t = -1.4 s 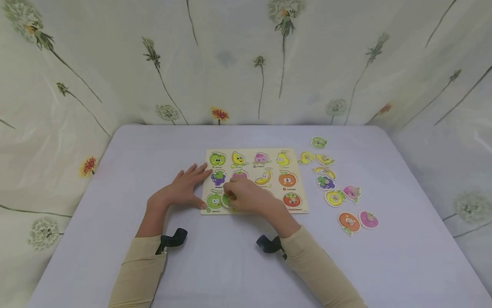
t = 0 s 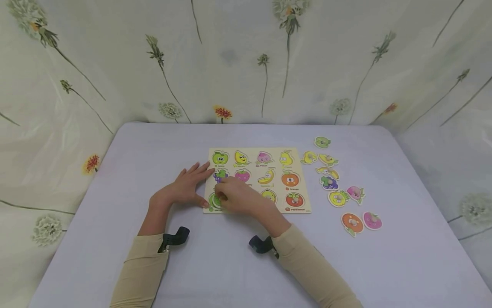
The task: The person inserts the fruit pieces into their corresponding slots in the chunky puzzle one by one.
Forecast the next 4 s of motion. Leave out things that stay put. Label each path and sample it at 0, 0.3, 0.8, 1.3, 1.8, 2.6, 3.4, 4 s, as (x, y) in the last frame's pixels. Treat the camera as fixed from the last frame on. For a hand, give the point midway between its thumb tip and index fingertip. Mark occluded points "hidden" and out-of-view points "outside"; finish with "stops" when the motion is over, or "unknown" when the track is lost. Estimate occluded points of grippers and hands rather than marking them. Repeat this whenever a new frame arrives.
right hand: (229, 198) (228, 197) (226, 197) (225, 198) (226, 198) (233, 195) (248, 189) (255, 187)

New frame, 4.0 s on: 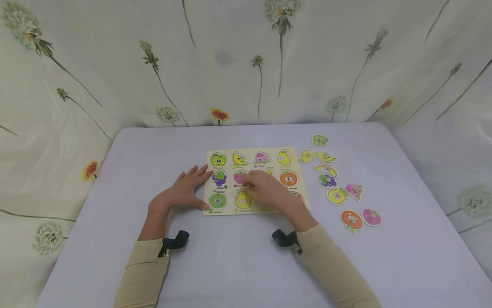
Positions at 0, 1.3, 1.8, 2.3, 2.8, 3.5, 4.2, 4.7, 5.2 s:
right hand: (253, 187) (280, 183) (290, 184) (302, 184) (314, 182) (327, 182) (336, 188) (339, 191) (340, 194)

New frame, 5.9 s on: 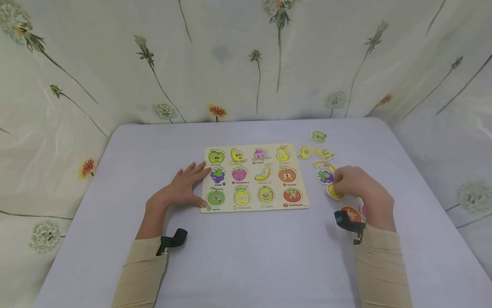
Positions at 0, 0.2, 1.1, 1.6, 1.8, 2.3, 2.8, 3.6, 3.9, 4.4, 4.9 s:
yellow pineapple puzzle piece: (335, 191) (333, 188) (321, 186) (313, 185) (310, 185) (305, 185) (298, 184) (286, 185) (281, 185) (276, 186) (268, 188)
right hand: (340, 188) (337, 186) (328, 185) (318, 184) (316, 184) (311, 183) (304, 182) (293, 183) (287, 183) (282, 184) (276, 186)

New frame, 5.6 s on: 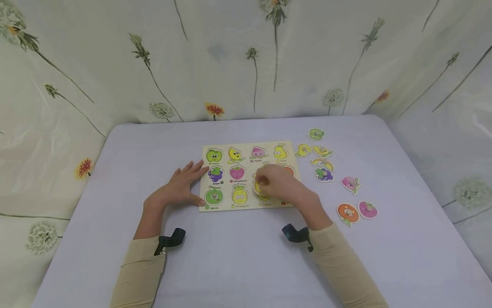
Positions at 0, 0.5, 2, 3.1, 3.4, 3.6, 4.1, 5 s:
yellow pineapple puzzle piece: (260, 188) (254, 189) (241, 195) stops
right hand: (268, 185) (263, 187) (250, 191) (247, 193) (247, 193) (247, 192) (252, 189) (270, 181)

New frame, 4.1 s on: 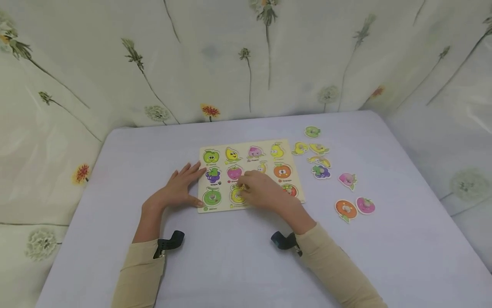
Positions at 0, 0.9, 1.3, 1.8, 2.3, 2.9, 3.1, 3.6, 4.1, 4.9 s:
right hand: (249, 189) (267, 180) (274, 177) (285, 172) (301, 167) (316, 164) (318, 164) (321, 167) (326, 170) (322, 170)

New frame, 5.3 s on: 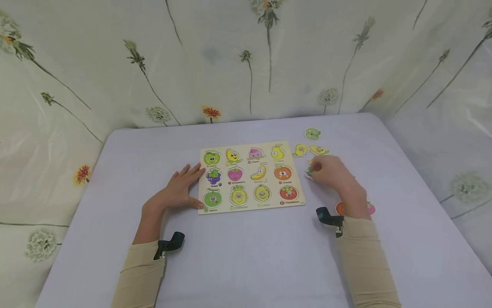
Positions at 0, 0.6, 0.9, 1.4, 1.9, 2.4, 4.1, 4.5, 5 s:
purple grape puzzle piece: (312, 172) (306, 172) (303, 171) (296, 170) (290, 169) (284, 170) (265, 170) (261, 170) (256, 171)
right hand: (319, 173) (314, 173) (312, 172) (305, 169) (298, 169) (292, 168) (274, 171) (270, 169) (266, 171)

